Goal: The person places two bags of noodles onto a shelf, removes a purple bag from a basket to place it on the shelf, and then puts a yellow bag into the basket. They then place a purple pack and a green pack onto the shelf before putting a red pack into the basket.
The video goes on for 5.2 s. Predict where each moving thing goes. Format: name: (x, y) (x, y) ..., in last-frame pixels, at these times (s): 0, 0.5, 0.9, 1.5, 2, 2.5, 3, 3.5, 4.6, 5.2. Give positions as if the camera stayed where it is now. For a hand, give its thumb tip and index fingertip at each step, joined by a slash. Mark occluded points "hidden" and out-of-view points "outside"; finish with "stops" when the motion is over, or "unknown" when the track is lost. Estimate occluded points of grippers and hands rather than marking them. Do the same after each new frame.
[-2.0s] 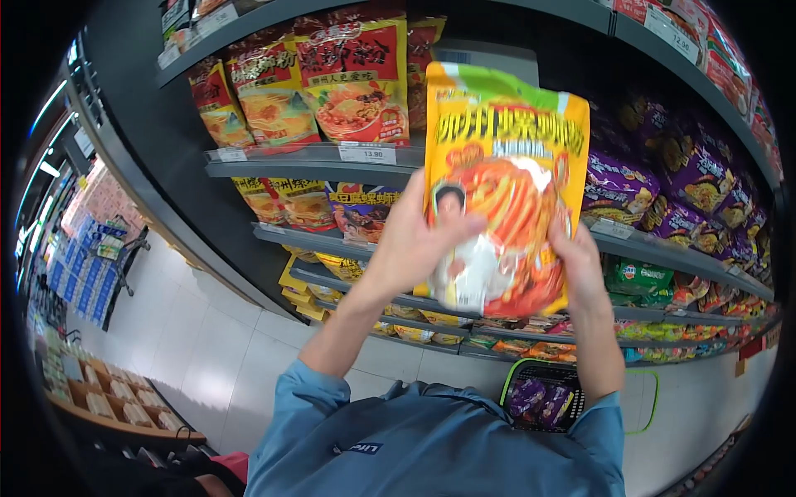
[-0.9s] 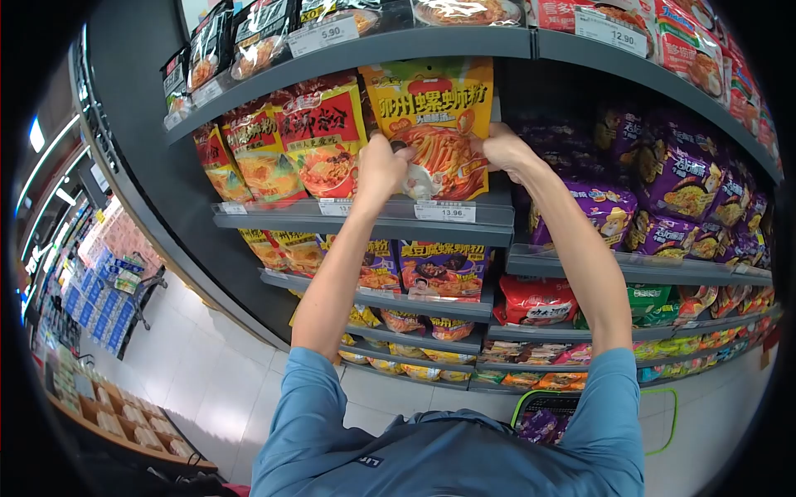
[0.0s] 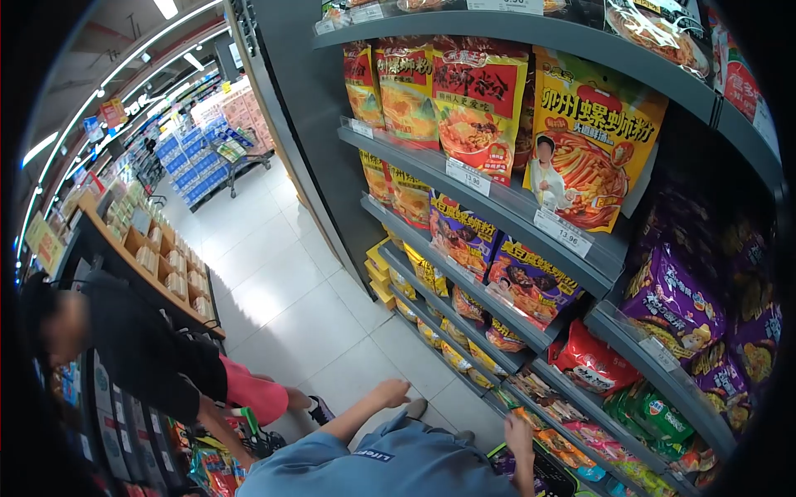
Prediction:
left hand: (409, 401)/(405, 391) (427, 407)/(425, 399) (363, 429)/(354, 433) (392, 419)/(390, 422) (397, 469)/(394, 472) (399, 484)/(395, 483) (409, 469)/(404, 471) (412, 453)/(410, 454) outside outside
right hand: (506, 423)/(507, 420) (509, 461)/(506, 462) (488, 479)/(486, 478) (500, 477)/(498, 474) outside outside outside outside outside outside

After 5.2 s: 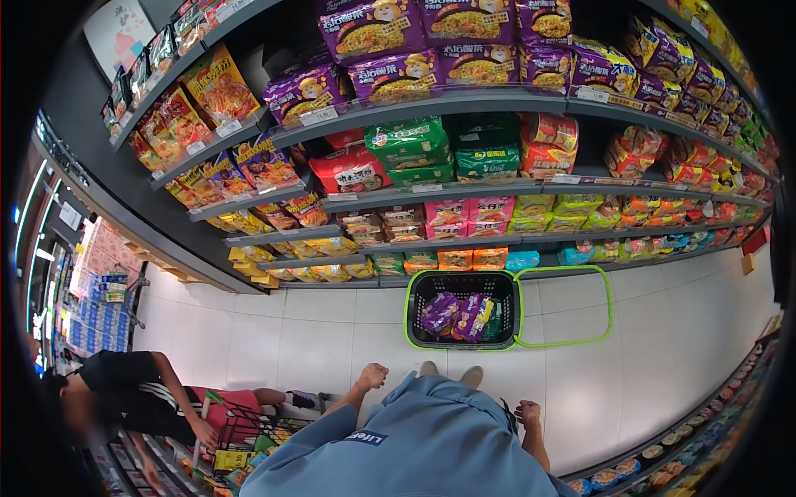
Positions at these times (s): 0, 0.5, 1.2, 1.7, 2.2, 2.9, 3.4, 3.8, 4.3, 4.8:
purple and yellow noodle multipack: (473, 317) (473, 317) (473, 317) (473, 317) (473, 316) (484, 309) (475, 319) (484, 320) (547, 285) (557, 302)
left hand: (388, 370)/(386, 373) (374, 389)/(376, 384) (368, 382)/(367, 388) (376, 364)/(377, 369) (379, 392)/(376, 397) (385, 389)/(381, 390) (428, 308)/(449, 316) (440, 298)/(465, 297) (504, 276)/(526, 269) (551, 271)/(557, 279)
right hand: (523, 403)/(520, 403) (522, 387)/(520, 392) (509, 404)/(508, 409) (503, 366)/(501, 369) (473, 323)/(483, 329) (482, 309)/(483, 315) (499, 327)/(498, 334) (531, 321)/(519, 324) (596, 340)/(619, 291) (611, 299)/(589, 274)

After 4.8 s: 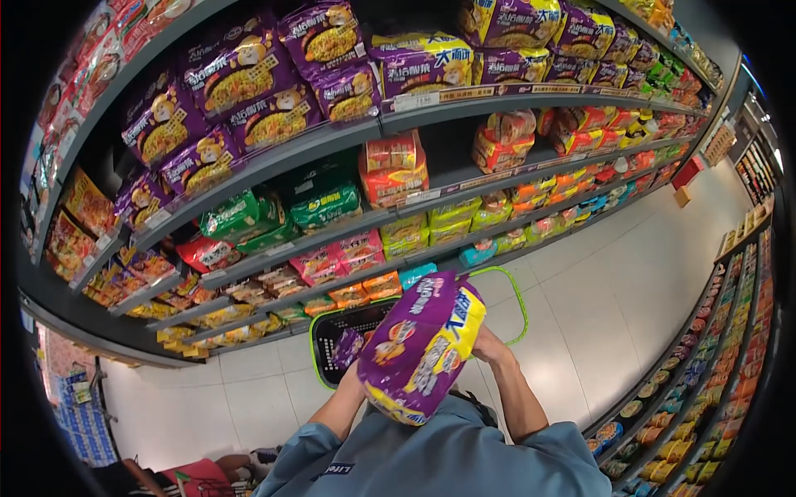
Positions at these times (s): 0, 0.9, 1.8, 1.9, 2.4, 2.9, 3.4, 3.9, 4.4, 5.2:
purple and yellow noodle multipack: (420, 347) (455, 120) (419, 2) (416, 6) (425, 0) (421, 1) (421, 2) (427, 5) outside outside
left hand: (385, 330)/(405, 330) (387, 151)/(412, 152) (413, 25)/(399, 17) (410, 27)/(388, 19) (415, 14)/outside (404, 30)/outside (395, 30)/outside (385, 42)/(396, 5) (386, 37)/outside (387, 50)/(375, 3)
right hand: (465, 347)/(446, 313) (513, 129)/(510, 121) (469, 17)/(476, 11) (463, 23)/(476, 18) (459, 29)/(488, 6) (453, 36)/(473, 10) (457, 47)/(473, 18) (459, 36)/(475, 10) (440, 11)/outside (430, 15)/outside

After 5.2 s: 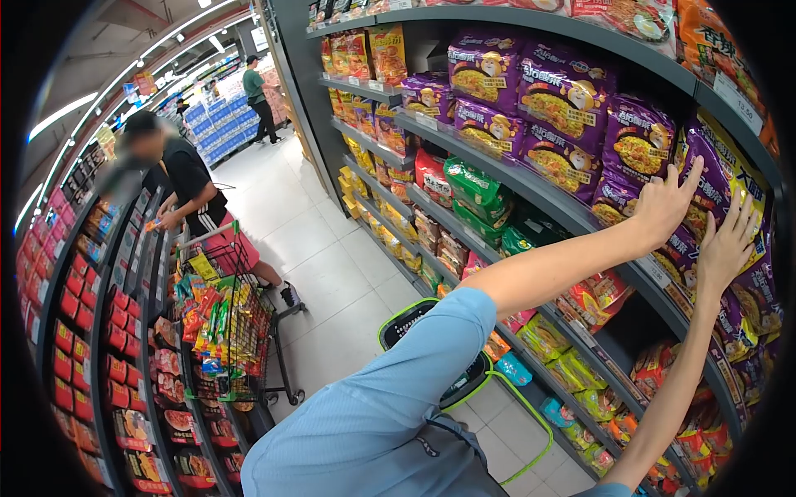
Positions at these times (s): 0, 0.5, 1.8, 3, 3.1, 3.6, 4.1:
purple and yellow noodle multipack: (724, 189) (702, 181) (719, 192) (712, 190) stops
left hand: (670, 206)/(690, 157) (633, 291)/(664, 252) (615, 293)/(636, 261) (659, 285)/(673, 269) (619, 321)/(629, 308) (379, 365)/(381, 356) (351, 344)/(357, 335)
right hand: (720, 212)/(737, 189) (719, 217)/(736, 202) (699, 204)/(734, 179) (700, 241)/(719, 219) (662, 293)/(675, 277) outside (440, 403)/(443, 404)

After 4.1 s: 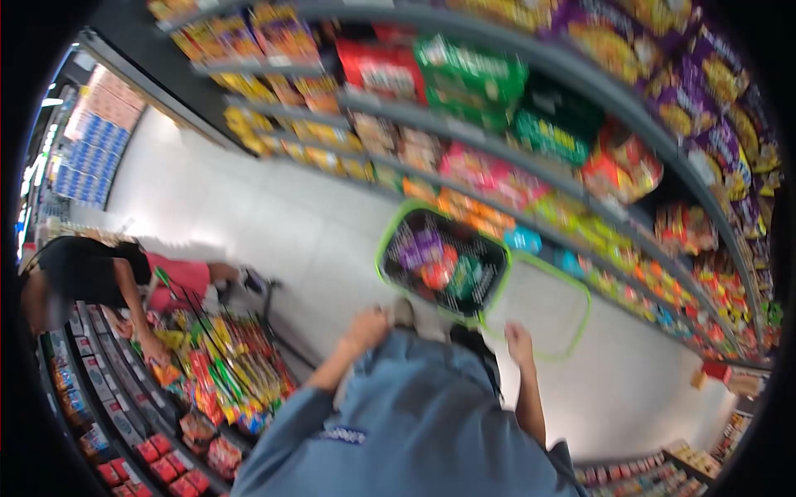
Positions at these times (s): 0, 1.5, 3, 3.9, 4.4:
purple noodle multipack: (419, 248) (423, 248) (382, 125) outside outside
left hand: (390, 329)/(387, 312) (409, 250)/(406, 251) (313, 205)/(308, 135) outside outside
right hand: (508, 328)/(508, 325) (475, 363)/(473, 364) (429, 172)/(404, 148) outside outside

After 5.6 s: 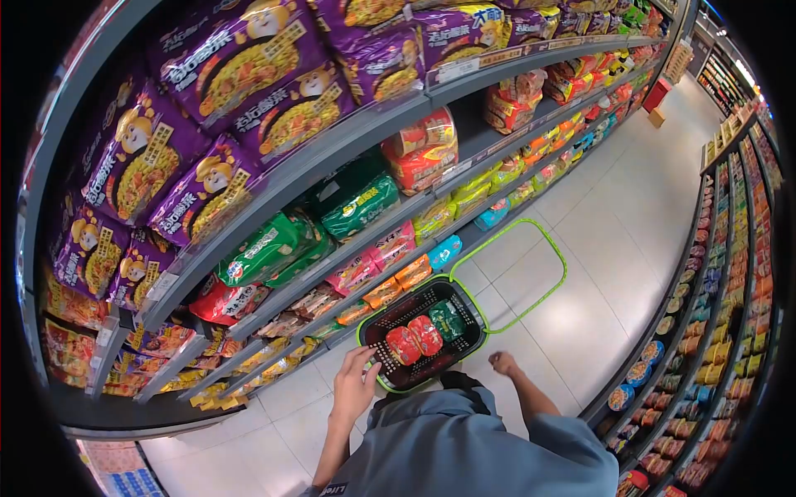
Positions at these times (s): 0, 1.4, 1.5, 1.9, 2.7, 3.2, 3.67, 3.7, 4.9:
green noodle multipack: (446, 321) (446, 321) (446, 321) (446, 321) (436, 319) (421, 382) (408, 384) (408, 383) (359, 200)
left hand: (378, 366)/(374, 353) (385, 447)/(387, 449) (390, 457)/(390, 458) (405, 425)/(406, 425) (410, 430)/(406, 430) (366, 380)/(394, 363) (358, 395)/(379, 376) (356, 394)/(378, 375) (358, 230)/(341, 229)
right hand: (489, 361)/(489, 362) (493, 377)/(491, 377) (487, 372)/(486, 373) (453, 331)/(456, 331) (442, 331)/(451, 333) (449, 384)/(450, 387) (473, 380)/(467, 348) (480, 381)/(470, 350) (393, 204)/(388, 189)

